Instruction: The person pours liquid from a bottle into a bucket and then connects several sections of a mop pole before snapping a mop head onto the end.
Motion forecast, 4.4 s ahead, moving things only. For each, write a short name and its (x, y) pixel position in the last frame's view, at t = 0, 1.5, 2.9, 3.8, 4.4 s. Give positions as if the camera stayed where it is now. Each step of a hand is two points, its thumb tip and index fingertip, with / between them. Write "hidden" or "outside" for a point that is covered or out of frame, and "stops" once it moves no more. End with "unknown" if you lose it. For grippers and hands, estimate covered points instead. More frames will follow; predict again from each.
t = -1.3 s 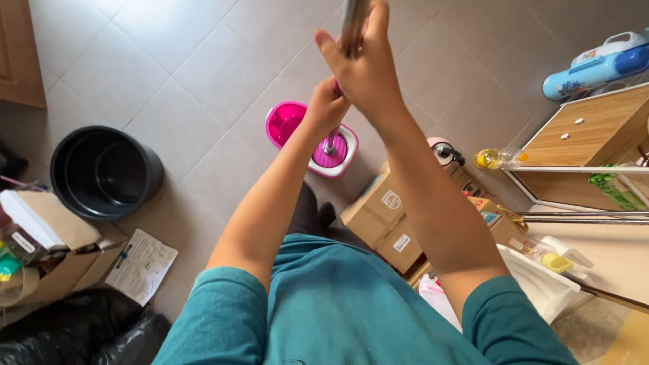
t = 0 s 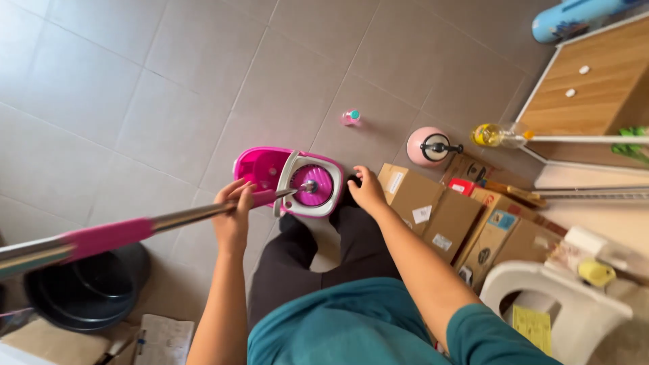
pink and steel spin mop: (203, 213) (181, 263) outside outside outside
clear bottle of pink liquid with teal cap: (351, 119) (353, 149) (275, 326) (294, 317) (292, 309)
left hand: (248, 190)/(241, 179) (213, 234)/(215, 223) outside outside outside
right hand: (350, 181)/(356, 167) (350, 150)/(363, 135) (233, 329)/(248, 316) (261, 322)/(272, 313) (259, 315)/(274, 303)

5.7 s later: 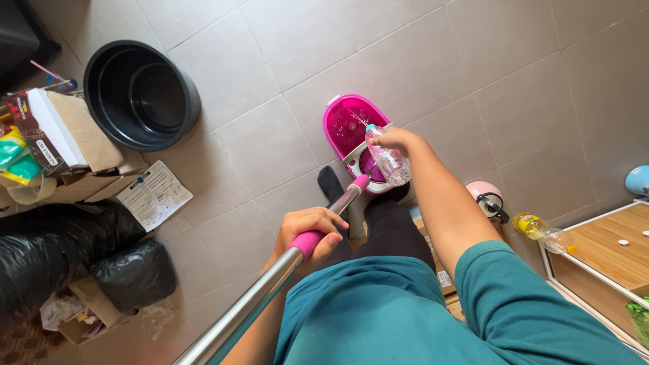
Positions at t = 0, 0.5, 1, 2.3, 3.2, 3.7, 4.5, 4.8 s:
pink and steel spin mop: (305, 244) (305, 237) (307, 232) (311, 222) (311, 216) (311, 213) (315, 203) (316, 199)
clear bottle of pink liquid with teal cap: (387, 156) (386, 156) (384, 154) (381, 151) (382, 147) (381, 146) (382, 140) (380, 127)
left hand: (339, 238)/(332, 238) (339, 229)/(334, 231) (341, 226)/(334, 227) (344, 217)/(336, 218) (344, 211)/(337, 211) (343, 208)/(336, 209) (347, 200)/(339, 202) (349, 196)/(342, 200)
right hand: (369, 142)/(374, 143) (368, 142)/(378, 143) (365, 140)/(371, 141) (361, 136)/(365, 137) (362, 135)/(369, 132) (362, 134)/(366, 133) (365, 130)/(373, 117) (367, 135)/(379, 101)

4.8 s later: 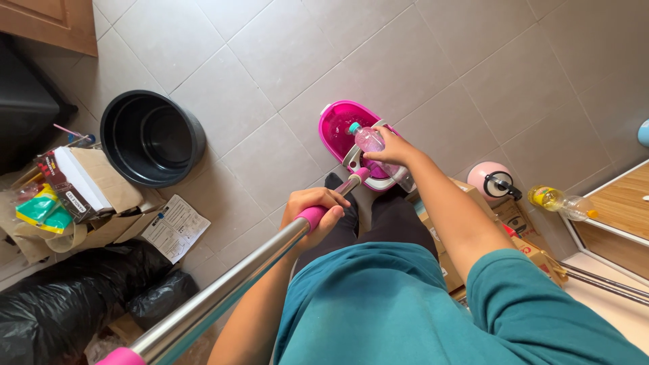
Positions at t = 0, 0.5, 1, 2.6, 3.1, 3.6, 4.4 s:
pink and steel spin mop: (310, 217) (362, 220) (542, 193) hidden hidden (510, 191) (611, 128)
clear bottle of pink liquid with teal cap: (377, 150) (467, 206) outside (607, 262) (613, 262) (567, 217) (567, 217)
left hand: (341, 210)/(335, 215) (402, 221)/(392, 225) (568, 207)/(565, 202) unknown
right hand: (366, 159)/(373, 126) (427, 186)/(460, 164) (581, 298)/(622, 313) (540, 243)/(550, 256) (549, 240)/(556, 253) (560, 244)/(565, 251) (491, 241)/(511, 227)

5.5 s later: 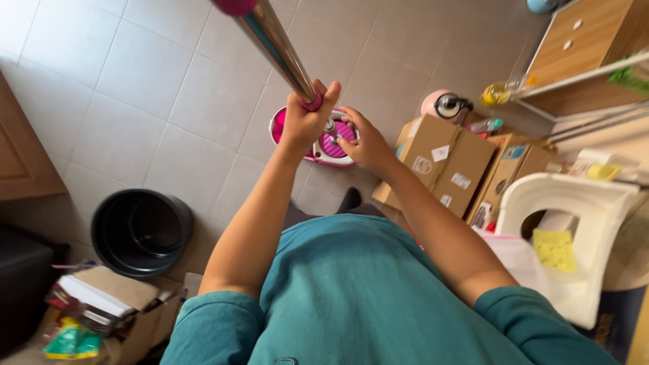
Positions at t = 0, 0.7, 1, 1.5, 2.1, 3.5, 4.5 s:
pink and steel spin mop: (307, 96) (238, 15) (213, 19) (253, 60) (263, 78) (278, 100) (233, 72)
left hand: (336, 85)/(323, 108) (261, 0)/(244, 32) (229, 6)/(213, 34) (263, 61)/(246, 74) (265, 83)/(258, 96) (285, 103)/(262, 107) (285, 92)/(267, 99)
right hand: (338, 140)/(341, 107) (266, 80)/(271, 67) (235, 80)/(239, 67) (260, 99)/(264, 94) (271, 111)/(272, 102) (270, 108)/(274, 108) outside/(166, 12)

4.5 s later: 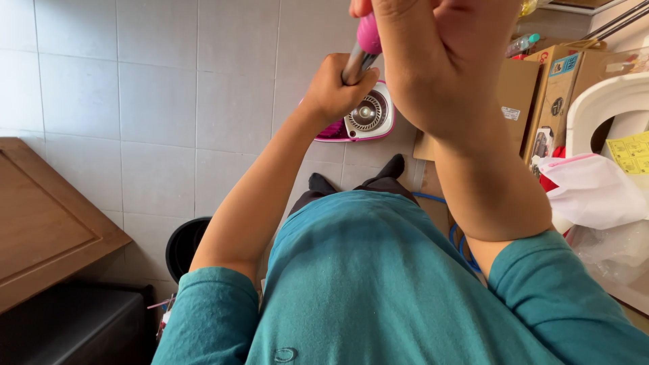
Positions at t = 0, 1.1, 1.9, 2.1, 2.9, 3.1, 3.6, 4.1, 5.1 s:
pink and steel spin mop: (355, 69) (353, 84) (361, 92) (355, 97) (343, 84) (351, 68) (352, 78) (347, 85) (341, 97)
left hand: (374, 75)/(353, 89) (376, 91)/(353, 97) (372, 104)/(363, 102) (369, 105)/(359, 103) (362, 87)/(353, 77) (369, 77)/(361, 69) (375, 79)/(367, 78) (375, 87)/(361, 92) (356, 99)/(352, 94)
right hand: outside/(364, 15) outside (405, 69)/(441, 32) (381, 85)/(412, 53) (353, 45)/(375, 27) (356, 24)/(380, 8) (357, 25)/(390, 10) (350, 58)/(378, 43) (328, 91)/(339, 80)

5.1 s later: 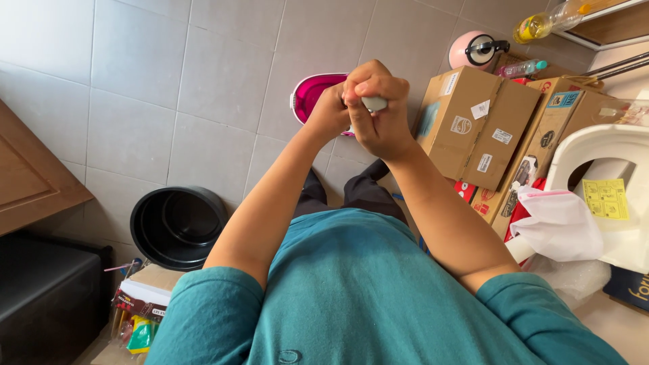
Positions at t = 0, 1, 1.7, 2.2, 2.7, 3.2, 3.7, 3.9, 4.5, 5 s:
pink and steel spin mop: (355, 99) (370, 38) (348, 76) (356, 111) (360, 132) (361, 132) (377, 110) (383, 123) (415, 142) (403, 140)
left hand: (368, 102)/(364, 96) (372, 75)/(370, 70) (366, 86)/(362, 75) (361, 115)/(358, 107) (375, 143)/(371, 135) (372, 135)/(369, 127) (399, 112)/(395, 101) (405, 121)/(408, 105) (440, 140)/(434, 132) (429, 135)/(419, 129)
right hand: (346, 94)/(359, 86) (357, 18)/(362, 5) (329, 69)/(332, 61) (341, 108)/(343, 102) (367, 144)/(375, 145) (365, 137)/(372, 134) (399, 85)/(420, 86) (414, 100)/(444, 107) (495, 118)/(545, 130) (482, 115)/(540, 123)

